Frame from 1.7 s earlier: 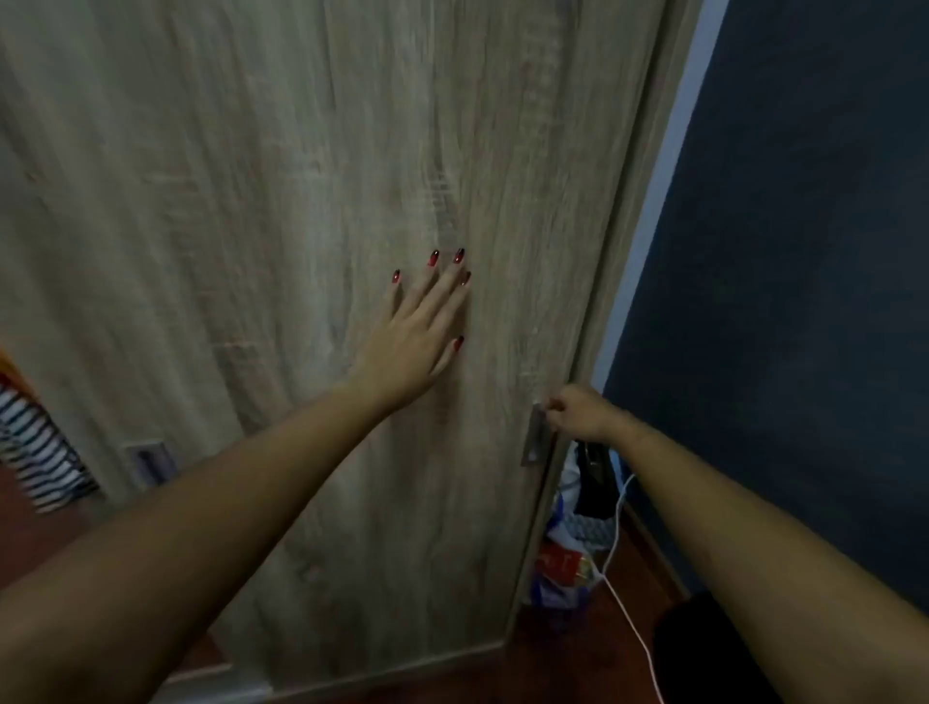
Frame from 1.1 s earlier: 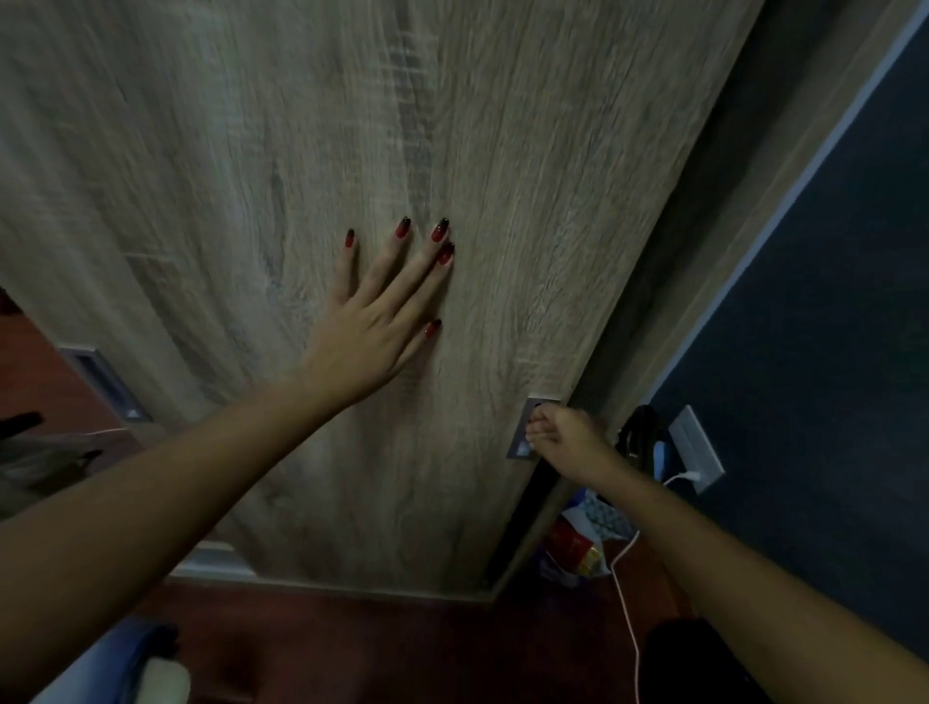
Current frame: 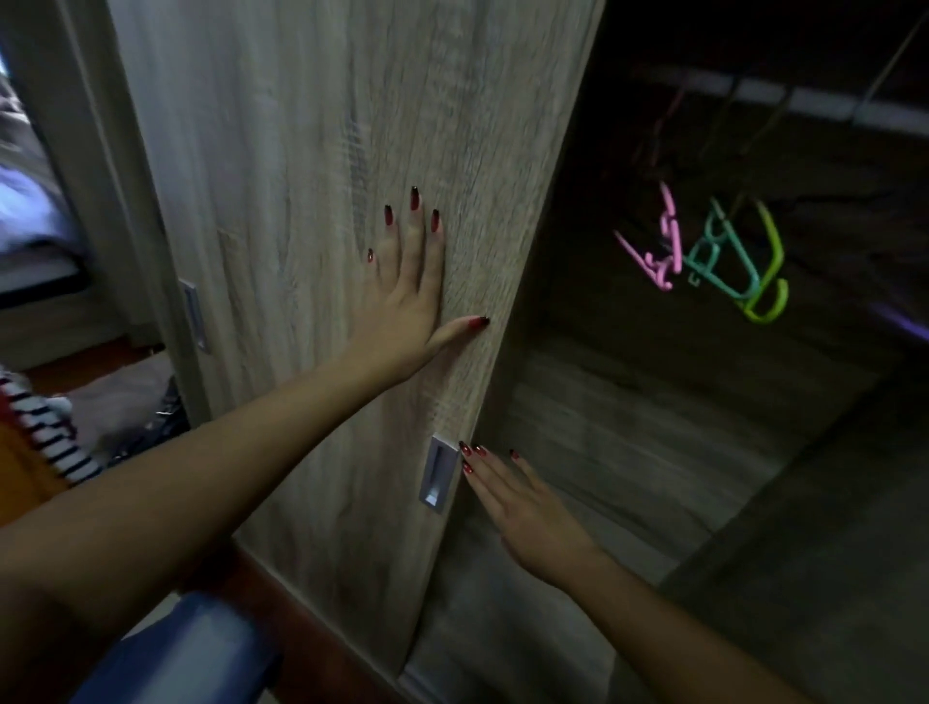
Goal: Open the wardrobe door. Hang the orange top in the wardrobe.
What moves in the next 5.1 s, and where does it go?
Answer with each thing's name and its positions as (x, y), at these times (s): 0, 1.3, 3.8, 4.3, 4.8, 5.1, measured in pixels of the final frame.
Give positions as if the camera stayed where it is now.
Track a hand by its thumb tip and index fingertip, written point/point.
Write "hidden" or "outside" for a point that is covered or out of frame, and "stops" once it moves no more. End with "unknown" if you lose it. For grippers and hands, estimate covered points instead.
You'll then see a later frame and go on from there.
wooden sliding wardrobe door: (341, 319) (341, 293) stops
orange T-shirt: (22, 472) (22, 472) outside outside (76, 417) (543, 626)
left hand: (477, 315)/(428, 223) (169, 371)/(167, 352) outside unknown
right hand: (509, 531)/(473, 472) (282, 467)/(272, 434) outside outside (307, 357)/(319, 347) (578, 435)/(555, 431)

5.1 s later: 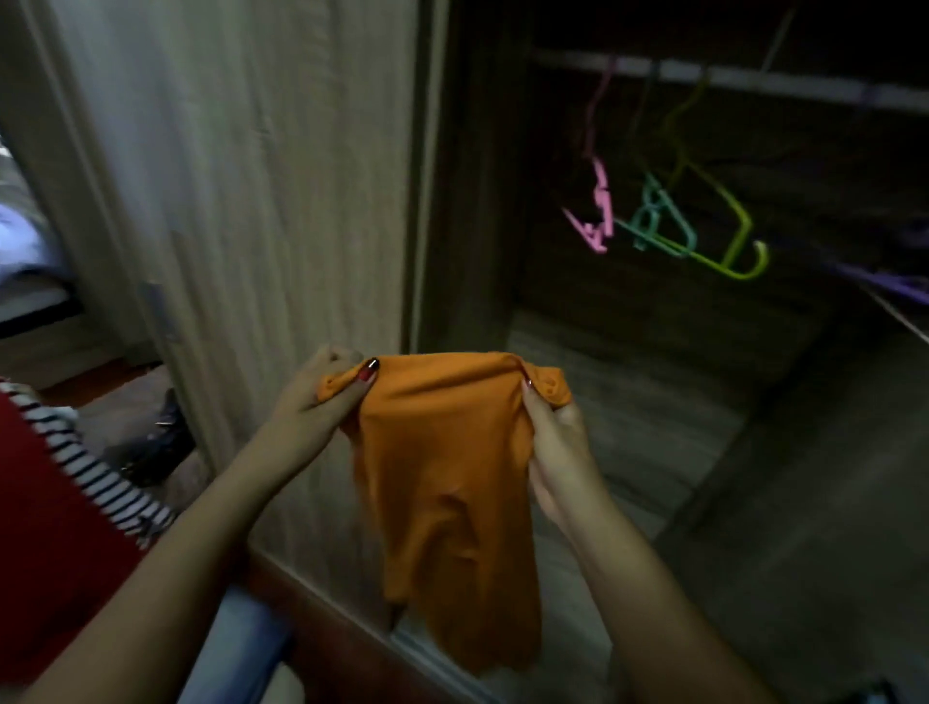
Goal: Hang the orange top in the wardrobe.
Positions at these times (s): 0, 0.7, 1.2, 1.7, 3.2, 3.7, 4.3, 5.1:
orange T-shirt: (453, 486) (572, 533) (554, 498) (546, 462) (622, 381) (627, 437) (631, 466) (639, 504)
white wire hanger: (897, 314) (897, 314) (897, 314) (897, 314) outside (898, 375) (710, 292) (714, 381)
left hand: (379, 365)/(371, 391) (606, 373)/(605, 394) (563, 376)/(551, 398) (514, 374)/(534, 348) (609, 266)/(632, 246) (626, 300)/(664, 281) (623, 304)/(670, 289) (617, 331)/(642, 304)
right hand: (516, 376)/(496, 375) (657, 396)/(655, 414) (650, 391)/(657, 375) (641, 357)/(640, 375) outside outside/(924, 348) (766, 323)/(737, 320) (711, 342)/(709, 363)

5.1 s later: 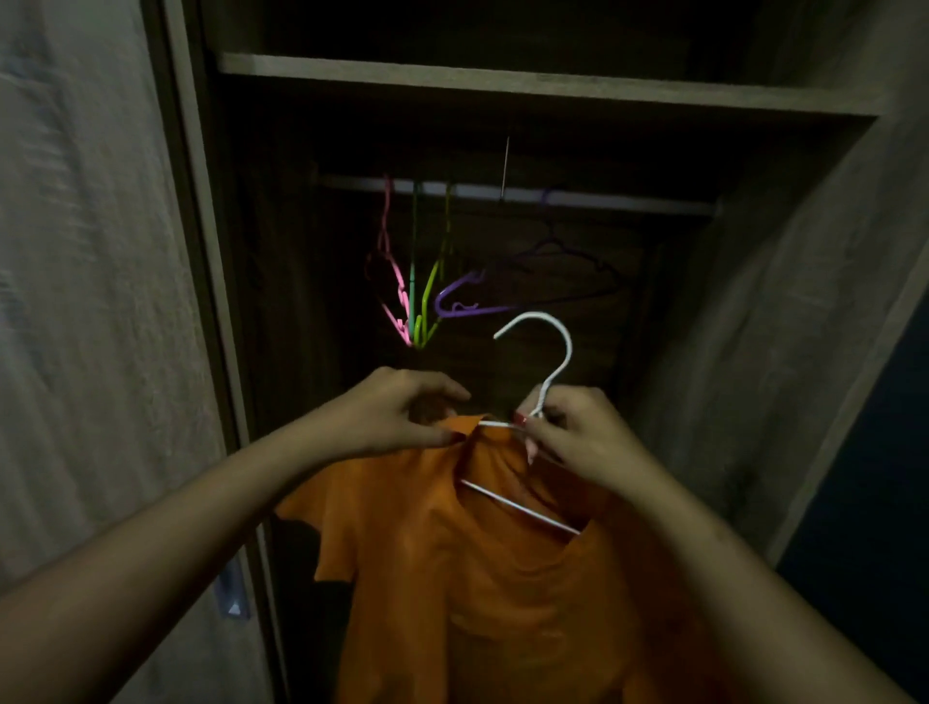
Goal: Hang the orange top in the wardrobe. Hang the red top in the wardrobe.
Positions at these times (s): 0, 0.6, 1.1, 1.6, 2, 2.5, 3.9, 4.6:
orange T-shirt: (486, 595) (516, 588) (567, 576) (624, 543) (638, 459) (609, 452) hidden hidden
white wire hanger: (525, 450) (546, 442) (549, 410) (580, 369) (651, 269) (635, 265) hidden hidden
left hand: (445, 421)/(461, 390) (376, 393)/(389, 407) (446, 395)/(457, 407) (497, 382)/(502, 371) (566, 371)/(581, 351) (516, 362)/(530, 352) unknown
right hand: (520, 412)/(522, 432) (549, 396)/(541, 412) (613, 427)/(597, 420) (736, 408)/(714, 427) (736, 301)/(712, 326) (663, 314)/(657, 325) outside outside

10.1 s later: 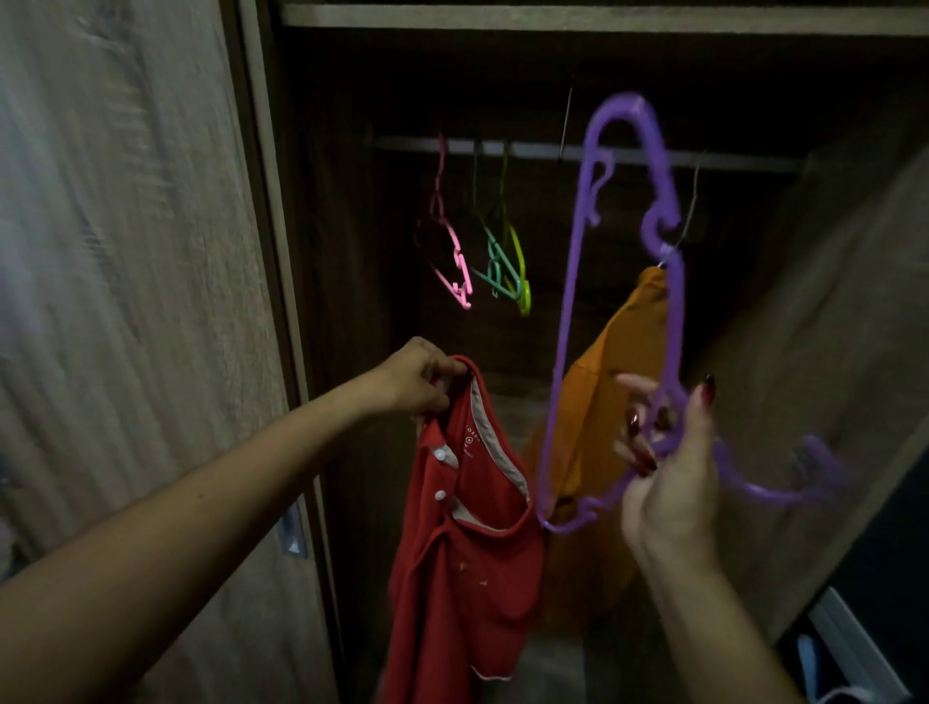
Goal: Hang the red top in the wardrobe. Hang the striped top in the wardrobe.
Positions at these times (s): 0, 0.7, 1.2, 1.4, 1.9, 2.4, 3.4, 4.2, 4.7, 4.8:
red polo shirt: (464, 552) (473, 556) (529, 597) (522, 583) (513, 546) (654, 532) (606, 387) (424, 429) hidden hidden
purple plastic hanger: (624, 363) (507, 444) (518, 462) (515, 444) (512, 398) (629, 371) (654, 206) hidden hidden hidden
left hand: (441, 397)/(467, 369) (388, 391)/(427, 375) (454, 434)/(489, 409) (454, 423)/(456, 431) (454, 371)/(449, 386) (555, 357)/(559, 363) (550, 331)/(562, 312) (61, 510)/(91, 481) outside outside
right hand: (695, 393)/(626, 385) (546, 444)/(535, 490) (516, 445)/(525, 465) (524, 417)/(522, 441) (618, 361)/(625, 347) (757, 418)/(741, 419) (657, 260)/(651, 262) (194, 457)/(165, 433) outside outside

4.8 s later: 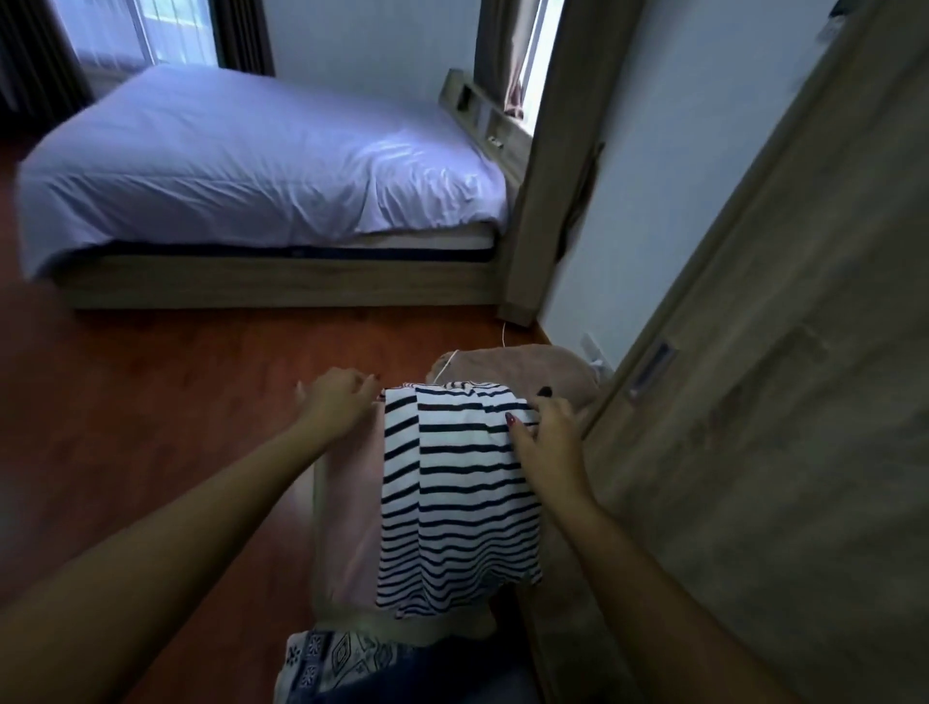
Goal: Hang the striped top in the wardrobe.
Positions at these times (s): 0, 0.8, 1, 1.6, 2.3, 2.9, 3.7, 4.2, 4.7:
black and white striped top: (457, 491) (436, 442) (431, 469) (424, 472) (439, 493) (445, 497) (447, 499) (464, 503) outside
left hand: (375, 373)/(371, 400) (395, 404)/(412, 397) (404, 461)/(396, 485) (376, 397)/(381, 389) (435, 470)/(448, 464) (437, 400)/(449, 388) (485, 427)/(508, 391) (468, 395)/(459, 364) outside
right hand: (515, 414)/(517, 403) (487, 463)/(491, 469) (492, 435)/(492, 441) (486, 445)/(494, 441) (476, 423)/(488, 415) (538, 442)/(548, 426) (521, 421)/(541, 423) (617, 380)/(637, 398) outside

